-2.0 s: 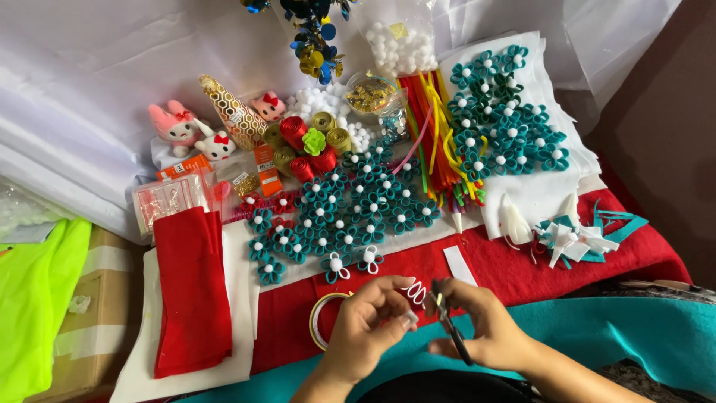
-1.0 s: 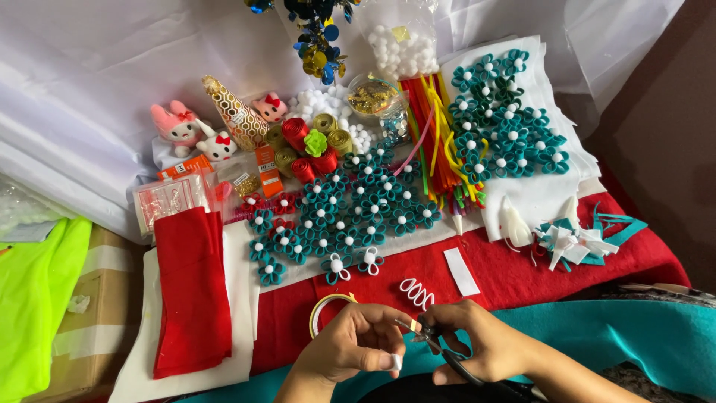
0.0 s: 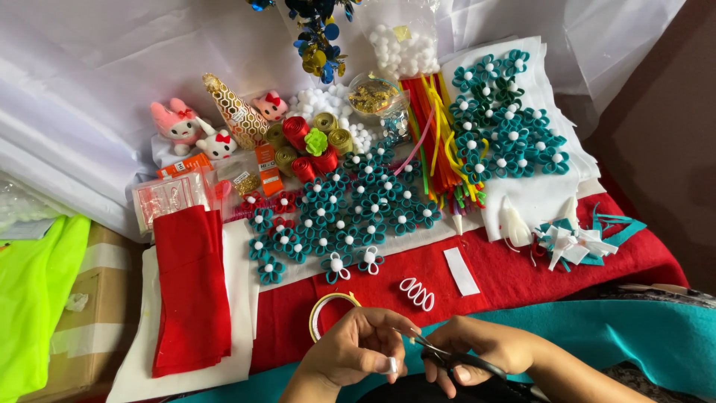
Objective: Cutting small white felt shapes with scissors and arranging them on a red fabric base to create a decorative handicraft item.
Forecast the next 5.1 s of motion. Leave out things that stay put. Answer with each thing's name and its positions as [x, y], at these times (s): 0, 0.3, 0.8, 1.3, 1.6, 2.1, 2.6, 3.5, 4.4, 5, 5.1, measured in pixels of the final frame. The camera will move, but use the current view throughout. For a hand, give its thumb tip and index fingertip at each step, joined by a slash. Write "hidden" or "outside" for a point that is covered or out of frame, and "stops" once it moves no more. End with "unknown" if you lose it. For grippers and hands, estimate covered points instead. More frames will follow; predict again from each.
black-handled scissors: [445, 357] [442, 353] [425, 319] [418, 303] [425, 314] [437, 317] [492, 275] [498, 268] stops
white felt petal loop: [390, 366] [390, 357] [395, 351] [415, 355] [422, 360] [433, 367] [417, 319] stops
left hand: [391, 370]/[418, 335] [390, 358]/[414, 323] [395, 361]/[395, 343] [422, 357]/[418, 294] [428, 363]/[434, 300] [439, 370]/[447, 313] [419, 321]/[410, 303] [425, 325]/[412, 302] [424, 324]/[408, 295] [429, 320]/[416, 290] [430, 319]/[417, 291]
right hand: [455, 374]/[430, 382] [455, 371]/[429, 380] [414, 350]/[428, 310] [425, 341]/[428, 285] [440, 297]/[438, 287] [455, 274]/[448, 272] [500, 237]/[506, 237] [448, 313]/[455, 285] [440, 315]/[436, 317] stops

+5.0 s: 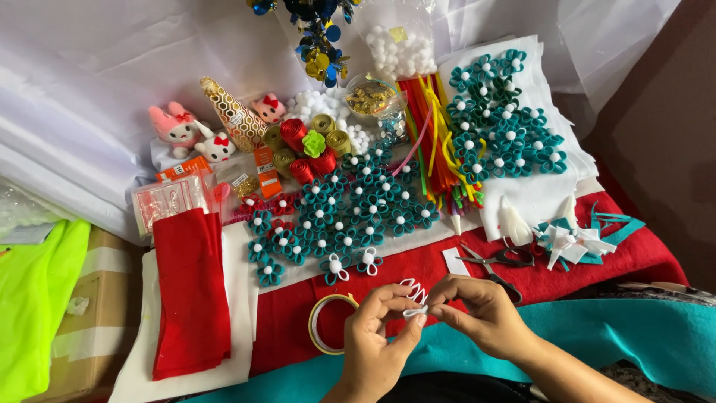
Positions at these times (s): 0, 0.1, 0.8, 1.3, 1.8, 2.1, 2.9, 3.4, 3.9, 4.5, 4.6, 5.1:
white felt petal loop: [415, 312] [416, 312] [416, 303] [419, 310] [423, 310] [418, 305] [422, 301] [418, 310] [421, 313] [440, 285] stops
left hand: [424, 317]/[412, 288] [426, 316]/[413, 289] [423, 306]/[408, 292] [426, 314]/[409, 295] [433, 325]/[406, 279] [419, 315]/[403, 290] [425, 318]/[412, 301] [416, 316]/[420, 302] [415, 310]/[418, 312] [433, 319]/[402, 293] stops
right hand: [434, 310]/[431, 312] [434, 310]/[431, 311] [442, 306]/[443, 306] [433, 312]/[433, 312] [434, 306]/[435, 311] [431, 306]/[419, 289] [424, 320]/[422, 306] [423, 326]/[423, 314] [424, 329]/[426, 316] [445, 292]/[443, 290] [444, 290]/[438, 289] [450, 290]/[445, 284]

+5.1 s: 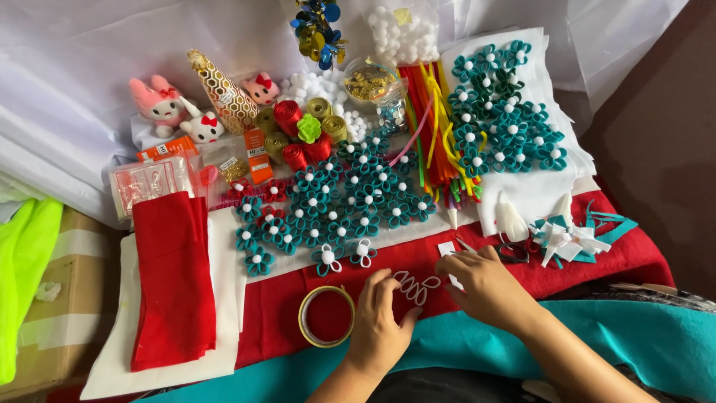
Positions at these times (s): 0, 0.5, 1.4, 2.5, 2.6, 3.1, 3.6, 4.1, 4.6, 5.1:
white felt petal loop: [401, 276] [401, 277] [404, 271] [416, 270] stops
left hand: [418, 308]/[399, 286] [423, 309]/[398, 281] [391, 288]/[392, 253] [402, 278]/[419, 252] [403, 278]/[419, 252] [402, 283]/[416, 262] [399, 297]/[412, 282] [407, 305]/[407, 303] [417, 298]/[410, 299] [402, 298]/[403, 286]
right hand: [447, 283]/[441, 277] [436, 297]/[432, 279] [441, 287]/[427, 275] [435, 274]/[425, 263] [434, 272]/[423, 260] [434, 276]/[425, 263] [434, 296]/[441, 296] [438, 300]/[437, 298] [437, 292]/[432, 287] [438, 291]/[435, 288]

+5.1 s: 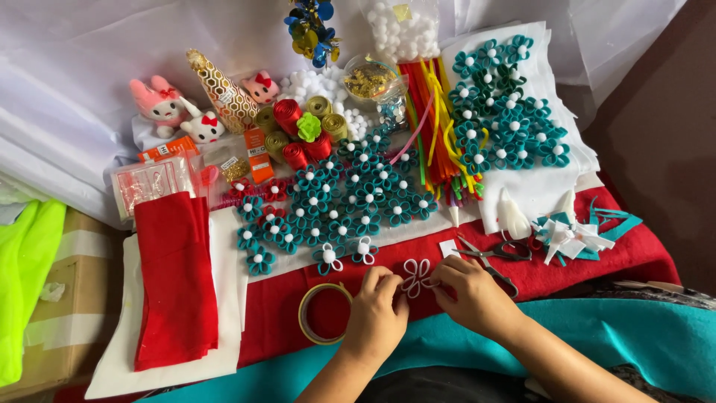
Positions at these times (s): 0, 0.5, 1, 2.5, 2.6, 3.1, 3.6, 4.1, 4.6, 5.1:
left hand: [400, 295]/[401, 283] [396, 290]/[406, 278] [398, 297]/[405, 283] [423, 306]/[417, 291] [422, 305]/[410, 291] [425, 307]/[400, 267] [394, 268]/[408, 259] [399, 264]/[409, 268] [401, 265]/[408, 273] [398, 266]/[413, 266]
right hand: [436, 288]/[433, 286] [436, 286]/[432, 285] [436, 287]/[432, 284] [430, 290]/[426, 282] [431, 288]/[429, 279] [441, 288]/[434, 264] [444, 264]/[441, 252] [442, 265]/[443, 256] [443, 266]/[443, 258] [438, 268]/[436, 262]

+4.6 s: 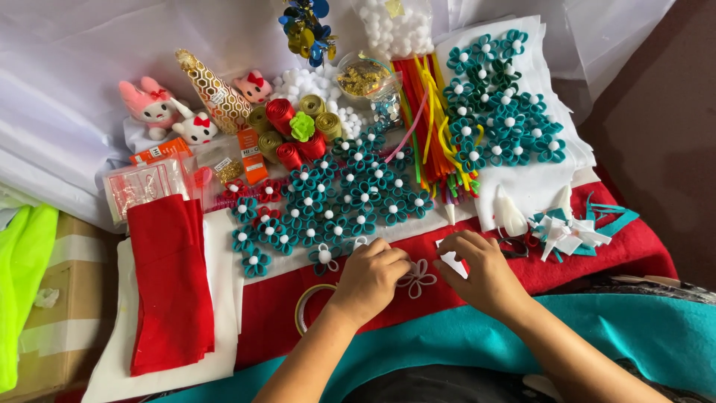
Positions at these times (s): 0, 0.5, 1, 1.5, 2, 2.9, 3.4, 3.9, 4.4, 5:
left hand: [397, 263]/[404, 272] [394, 265]/[409, 264] [417, 291]/[403, 295] [415, 295]/[404, 287] [412, 299]/[396, 281] [412, 293]/[394, 283] stops
right hand: [439, 264]/[439, 255] [434, 266]/[432, 259] [433, 292]/[434, 281] [429, 290]/[429, 279] [426, 268]/[419, 258] [430, 267]/[421, 265] [423, 286]/[423, 277] [423, 287]/[424, 276] [419, 288]/[411, 276] [419, 287]/[411, 276]

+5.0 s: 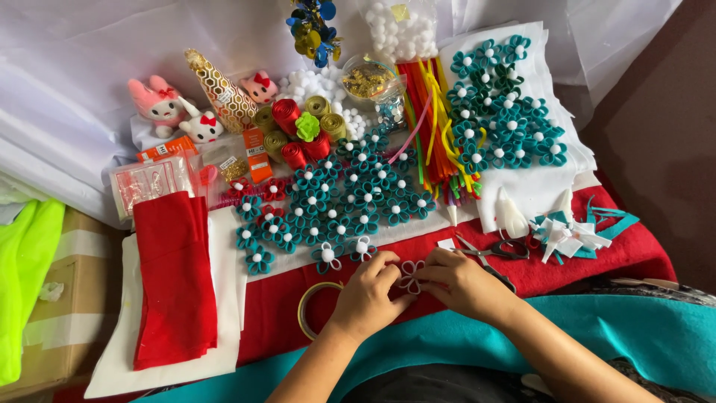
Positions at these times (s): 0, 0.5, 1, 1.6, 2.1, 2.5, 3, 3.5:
left hand: [413, 291]/[396, 284] [413, 300]/[393, 284] [409, 298]/[389, 292] [412, 293]/[388, 290] [410, 295]/[387, 290] [414, 284]/[388, 286] [388, 275]/[389, 274] [387, 275]/[387, 275]
right hand: [421, 287]/[414, 276] [431, 291]/[419, 264] [433, 295]/[443, 279] [427, 296]/[444, 279] [426, 299]/[434, 273] [477, 223]/[480, 224] [506, 205]/[524, 197] [509, 212]/[526, 207]

